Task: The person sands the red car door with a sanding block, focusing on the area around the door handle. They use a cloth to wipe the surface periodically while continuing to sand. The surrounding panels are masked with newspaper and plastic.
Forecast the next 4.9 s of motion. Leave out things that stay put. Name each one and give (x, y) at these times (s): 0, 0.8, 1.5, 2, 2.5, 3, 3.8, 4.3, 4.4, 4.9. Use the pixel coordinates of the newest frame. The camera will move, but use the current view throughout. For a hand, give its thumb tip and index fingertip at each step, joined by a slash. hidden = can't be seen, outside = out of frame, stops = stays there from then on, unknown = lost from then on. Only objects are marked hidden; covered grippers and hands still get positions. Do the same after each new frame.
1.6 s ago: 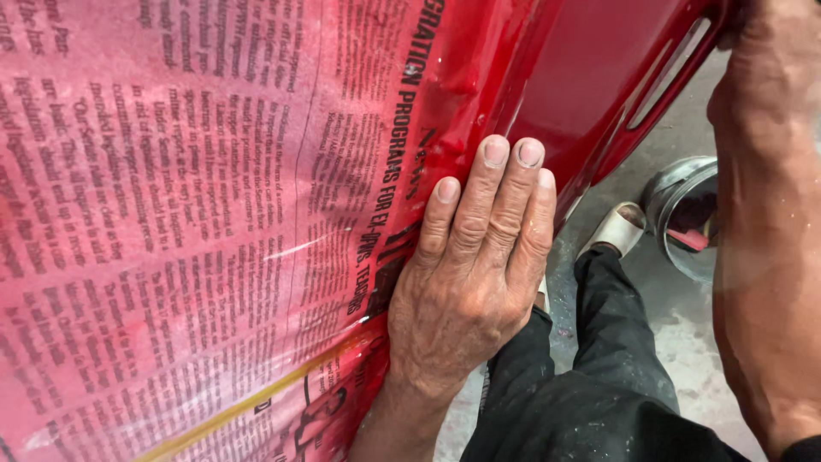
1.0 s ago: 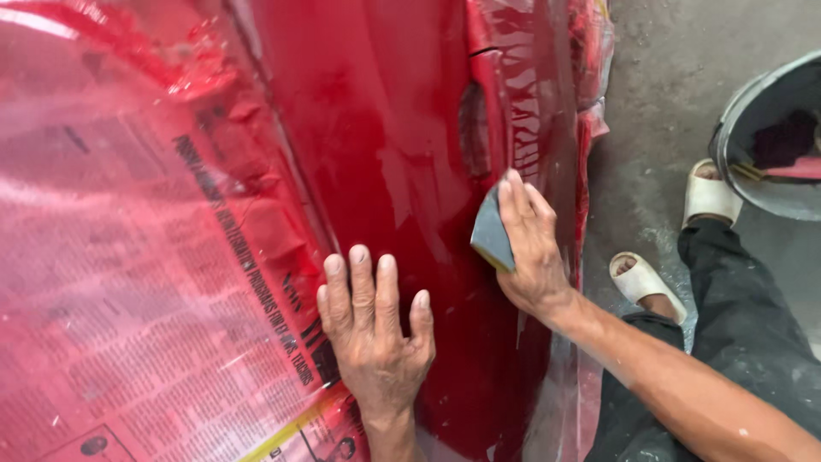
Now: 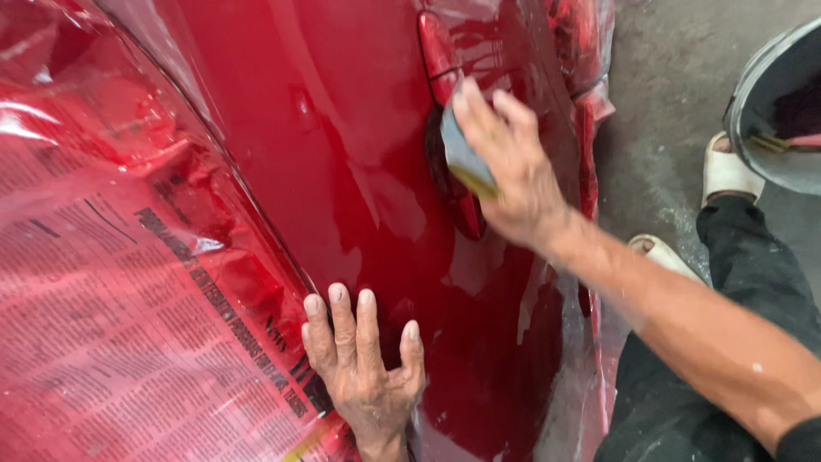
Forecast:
folded gray and yellow sandpaper: (466, 154) (439, 110) (441, 123) (455, 137) (442, 121) (494, 68) (510, 89) (490, 68) (491, 72) (533, 47)
left hand: (410, 321)/(365, 294) (408, 332)/(362, 308) (418, 348)/(364, 329) (417, 350)/(368, 327) (424, 339)/(372, 316) (425, 348)/(374, 322) unknown
right hand: (460, 163)/(462, 101) (459, 128)/(446, 55) (450, 154)/(441, 75) (452, 156)/(442, 60) (452, 147)/(438, 74) (474, 83)/(454, 44) (464, 100)/(478, 98) (456, 88)/(476, 77) (452, 95)/(475, 83) (470, 85)/(488, 71)

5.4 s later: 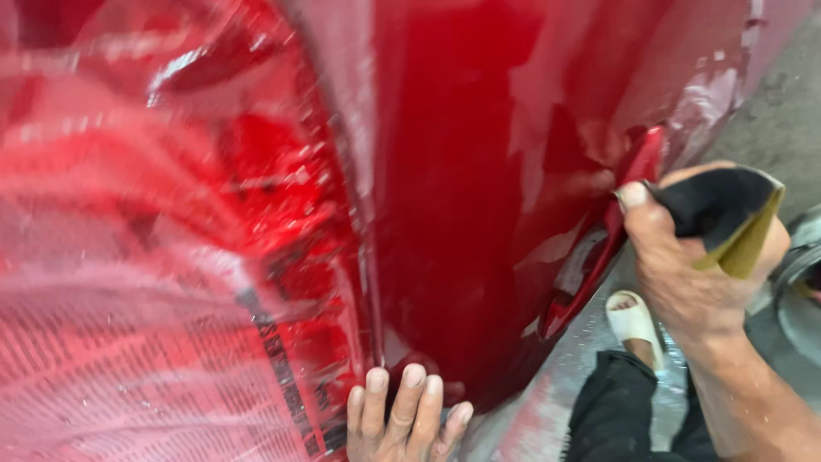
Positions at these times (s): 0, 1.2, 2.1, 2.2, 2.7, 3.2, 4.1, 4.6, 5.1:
folded gray and yellow sandpaper: (721, 209) outside outside outside outside outside (748, 407) (753, 183) (733, 158)
left hand: (466, 398)/(433, 373) (515, 404)/(480, 351) (542, 389)/(515, 340) (574, 383)/(552, 333) (672, 286)/(638, 228) (692, 353)/(675, 321) (689, 389)/(702, 368) (576, 227)/(573, 177) (555, 199)/(544, 137)
right hand: (637, 191)/(668, 196) (749, 118)/(785, 100) outside outside outside (814, 382)/outside (719, 384)/(720, 360) (722, 166)/(743, 159) (694, 133)/(726, 149)

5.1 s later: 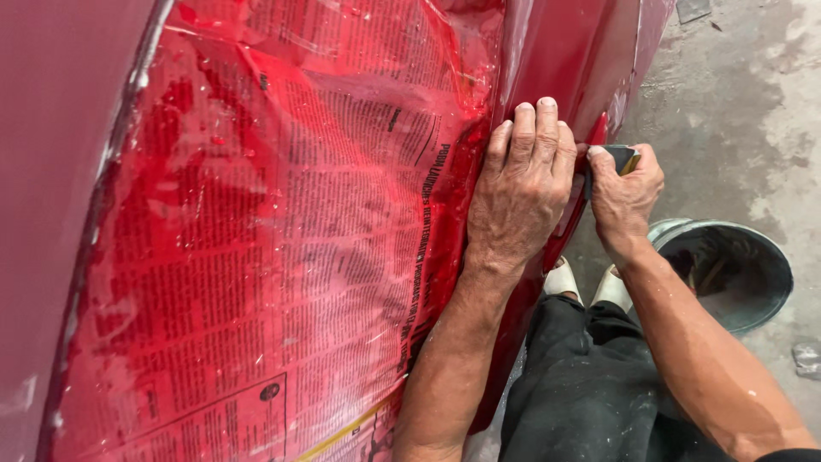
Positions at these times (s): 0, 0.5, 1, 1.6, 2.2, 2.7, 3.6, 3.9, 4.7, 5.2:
folded gray and yellow sandpaper: (618, 160) (624, 162) (640, 128) (641, 144) (658, 135) (644, 134) (651, 114) (648, 115) (647, 136) (654, 119)
left hand: (559, 154)/(553, 117) (564, 153)/(558, 120) (570, 150)/(563, 115) (573, 147)/(563, 111) (572, 143)/(565, 109) (575, 145)/(565, 109) (574, 143)/(566, 107) (577, 141)/(565, 106) stops
right hand: (598, 147)/(613, 157) (605, 144)/(620, 155) (620, 124)/(632, 136) (624, 126)/(639, 138) (628, 125)/(642, 137) (623, 126)/(641, 140) (627, 114)/(641, 124) (626, 123)/(643, 132) (623, 115)/(646, 123) (623, 121)/(649, 131)

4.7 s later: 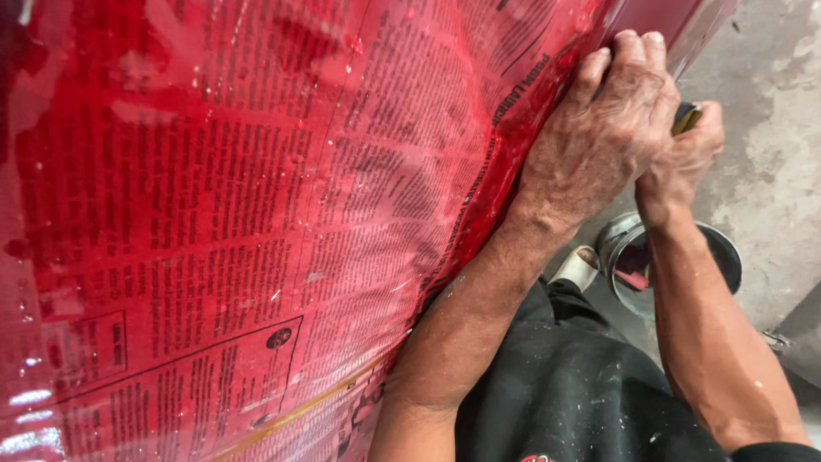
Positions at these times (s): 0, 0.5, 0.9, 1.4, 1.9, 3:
folded gray and yellow sandpaper: (686, 118) (700, 100) (690, 125) (687, 133) (704, 98) (683, 133)
right hand: (669, 89)/(689, 104) (667, 96)/(689, 113) (661, 109)/(686, 126) (664, 115)/(675, 127) (667, 91)/(679, 108) (661, 138)/(668, 143)

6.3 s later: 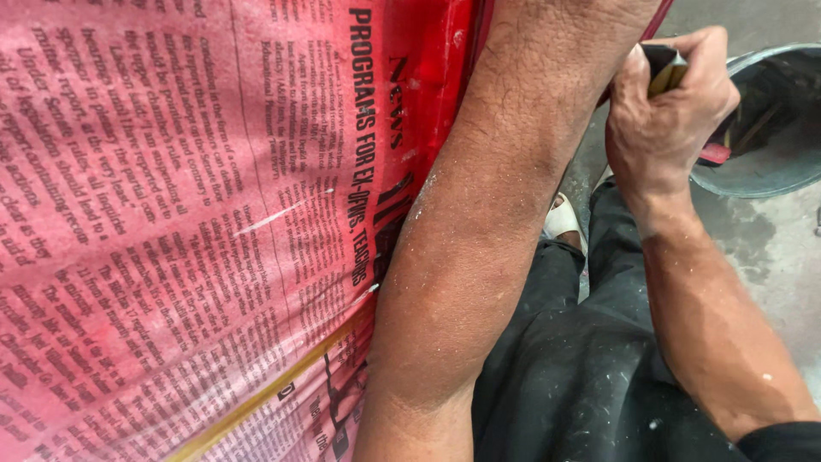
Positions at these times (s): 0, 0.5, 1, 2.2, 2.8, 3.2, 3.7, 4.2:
folded gray and yellow sandpaper: (662, 69) (657, 112) (663, 41) outside outside outside outside outside
right hand: (624, 81)/(647, 92) (645, 70)/(656, 82) outside/(647, 13) outside outside outside outside outside

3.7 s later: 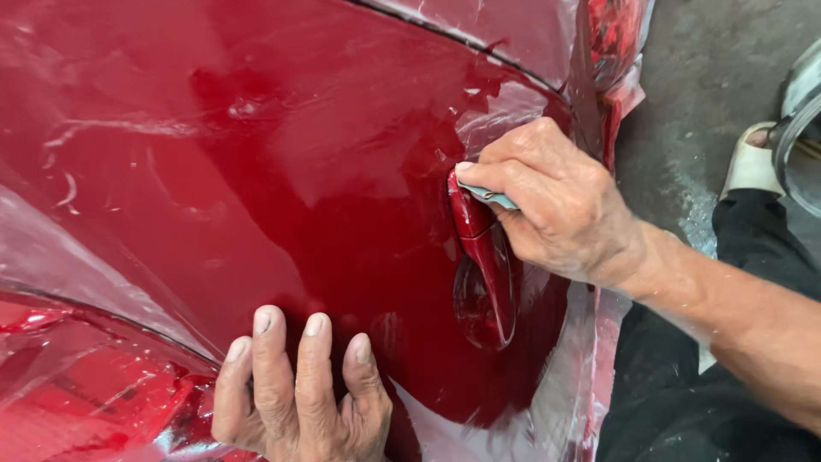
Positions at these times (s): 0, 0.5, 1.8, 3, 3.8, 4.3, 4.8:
folded gray and yellow sandpaper: (489, 195) (511, 230) (492, 232) (594, 183) (568, 182) (571, 98) (594, 80)
left hand: (351, 327)/(313, 315) (360, 342)/(317, 329) (364, 334)/(324, 322) (373, 313)/(349, 292) (377, 296)/(355, 267) (382, 289)/(361, 255) (395, 274)/(363, 235)
right hand: (496, 196)/(476, 173) (499, 205)/(480, 178) (486, 212)/(467, 190) (549, 186)/(566, 172) (524, 152)/(543, 142) (528, 106)/(536, 105) (538, 76)/(546, 64)

